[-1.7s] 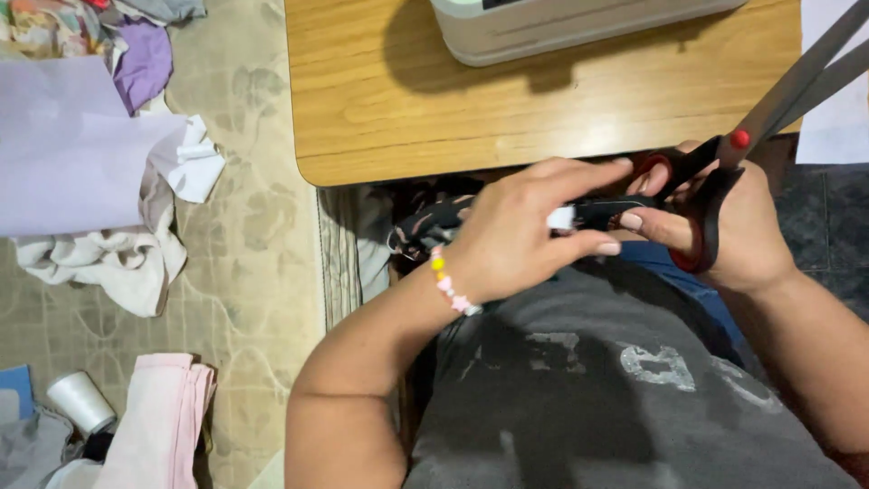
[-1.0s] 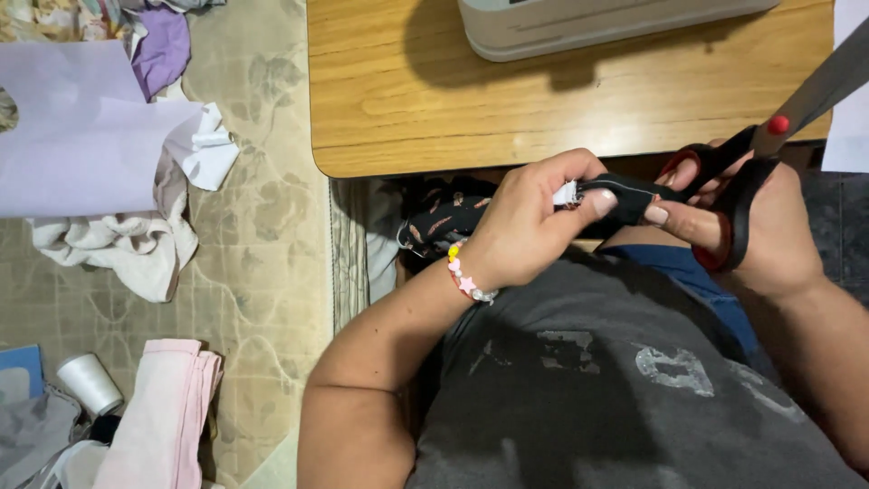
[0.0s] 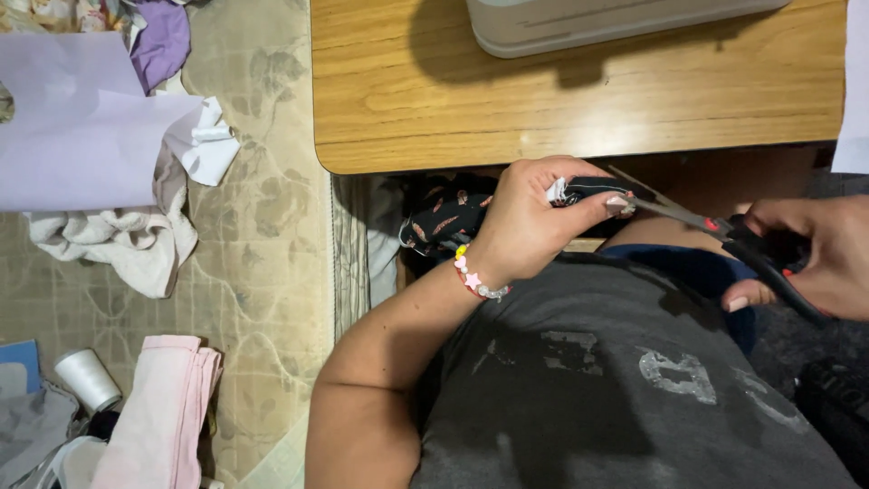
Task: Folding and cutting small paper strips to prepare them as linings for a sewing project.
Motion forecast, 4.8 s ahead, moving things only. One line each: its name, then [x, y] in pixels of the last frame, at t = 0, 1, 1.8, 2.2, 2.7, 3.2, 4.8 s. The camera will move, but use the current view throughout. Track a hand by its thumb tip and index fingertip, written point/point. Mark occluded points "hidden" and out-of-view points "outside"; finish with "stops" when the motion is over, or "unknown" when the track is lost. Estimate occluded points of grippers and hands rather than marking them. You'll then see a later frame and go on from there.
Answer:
red and black scissors: [714, 225] [690, 225] [712, 230] [718, 226] [761, 218] [777, 213] hidden
black patterned fabric: [592, 190] [588, 188] [597, 194] [600, 197] [591, 204] [585, 203] [605, 119]
left hand: [626, 200]/[627, 197] [625, 194]/[630, 189] [629, 211]/[631, 202] [633, 216]/[629, 210] [565, 208]/[571, 205] [545, 221]/[545, 201] [598, 108]/[604, 84]
right hand: [725, 302]/[753, 257] [683, 292]/[722, 273] [718, 296]/[765, 270] [725, 285]/[782, 268] [760, 283]/[807, 267] [765, 288]/[804, 274] unknown

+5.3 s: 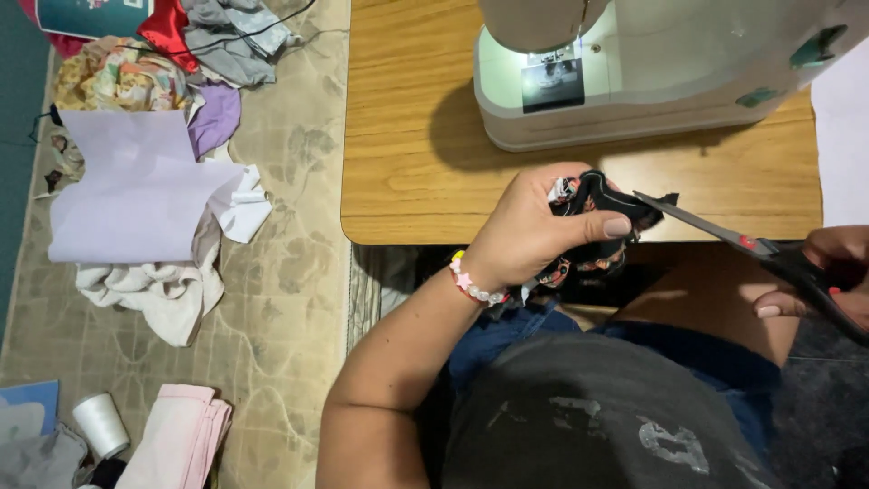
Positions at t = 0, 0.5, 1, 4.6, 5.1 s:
red and black scissors: hidden [748, 246] [726, 239] [737, 246] [744, 248]
black patterned fabric: [600, 217] [599, 231] [604, 244] [613, 236] [606, 231]
left hand: [630, 227]/[621, 209] [625, 208]/[613, 224] [626, 216]/[623, 224] [617, 222]/[620, 225] [607, 217]/[589, 217]

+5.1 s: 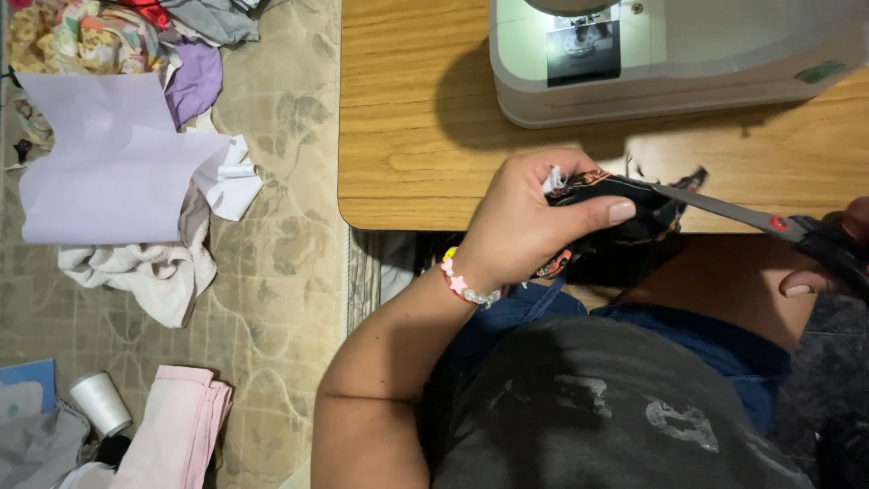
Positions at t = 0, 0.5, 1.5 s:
black patterned fabric: [627, 220] [622, 238] [629, 243]
left hand: [630, 205]/[608, 203] [637, 204]/[642, 204] [643, 213]/[639, 201]

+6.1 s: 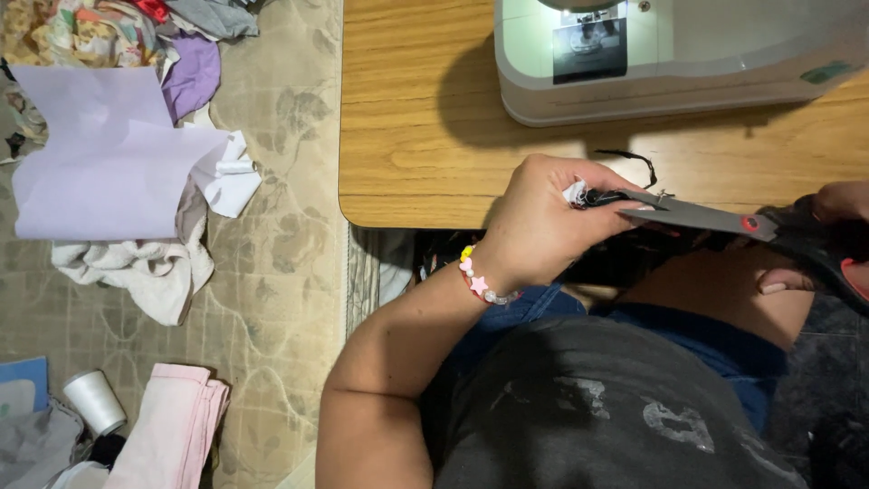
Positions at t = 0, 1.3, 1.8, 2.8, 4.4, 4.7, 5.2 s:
red and black scissors: hidden [749, 222] [748, 221] [742, 221] outside outside outside
black patterned fabric: [618, 239] [616, 241] [613, 244] [612, 245] [645, 239] [687, 247] [693, 249]
left hand: [644, 210]/[648, 196] [641, 208]/[642, 197] [648, 211]/[646, 202] [641, 209]/[626, 214] [643, 223]/[635, 220] [675, 244]/[667, 240] [684, 245]/[675, 242]

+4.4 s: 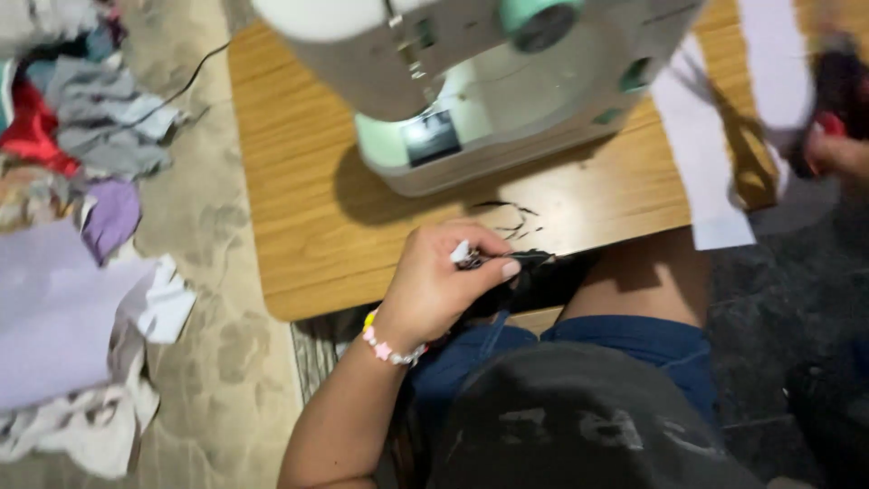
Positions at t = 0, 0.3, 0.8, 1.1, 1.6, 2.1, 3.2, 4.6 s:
red and black scissors: [831, 68] [752, 28] [750, 21] stops
black patterned fabric: [523, 276] [558, 275] [566, 274] [574, 275] [460, 312] [469, 319] [416, 331] [412, 339]
pale lilac paper strip: [694, 143] [694, 143] [694, 143] [698, 111] [722, 225] [695, 267] [614, 292] [549, 323]
left hand: [516, 263]/[511, 262] [547, 274]/[541, 272] [557, 273]/[551, 271] [580, 271]/[576, 272] [660, 289]/[650, 292] [649, 312]/[656, 307] [576, 235]/[579, 218] [546, 232]/[533, 275]
right hand: [807, 140]/[853, 76] [741, 86]/[825, 98] [705, 103]/[704, 94] [684, 172]/[654, 157] [638, 406]/[617, 432] [733, 165]/[753, 145] [615, 237]/[611, 229] [568, 235]/[581, 219]

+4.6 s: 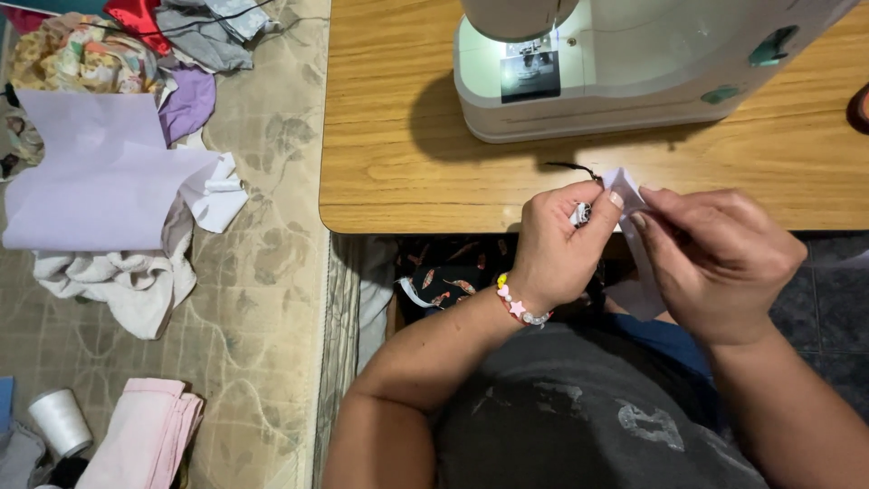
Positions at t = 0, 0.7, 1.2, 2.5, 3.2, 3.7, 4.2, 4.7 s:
black patterned fabric: [455, 272] [455, 272] [451, 273] [439, 271] stops
pale lilac paper strip: [635, 238] [619, 197] [625, 225] [622, 241] [614, 237] [617, 237] [617, 240] [628, 256]
left hand: [617, 194]/[591, 235] [620, 197]/[595, 243] [618, 197]/[585, 236] [615, 200]/[615, 207] [606, 196]/[610, 220] [611, 195]/[608, 219] [606, 194]/[602, 213] [621, 209]/[617, 224]
right hand: [636, 206]/[656, 191] [641, 202]/[634, 185] [645, 203]/[648, 191] [636, 207]/[643, 199] [642, 207]/[639, 198] [629, 206]/[634, 200] [634, 216]/[633, 217] [624, 220]/[630, 207]

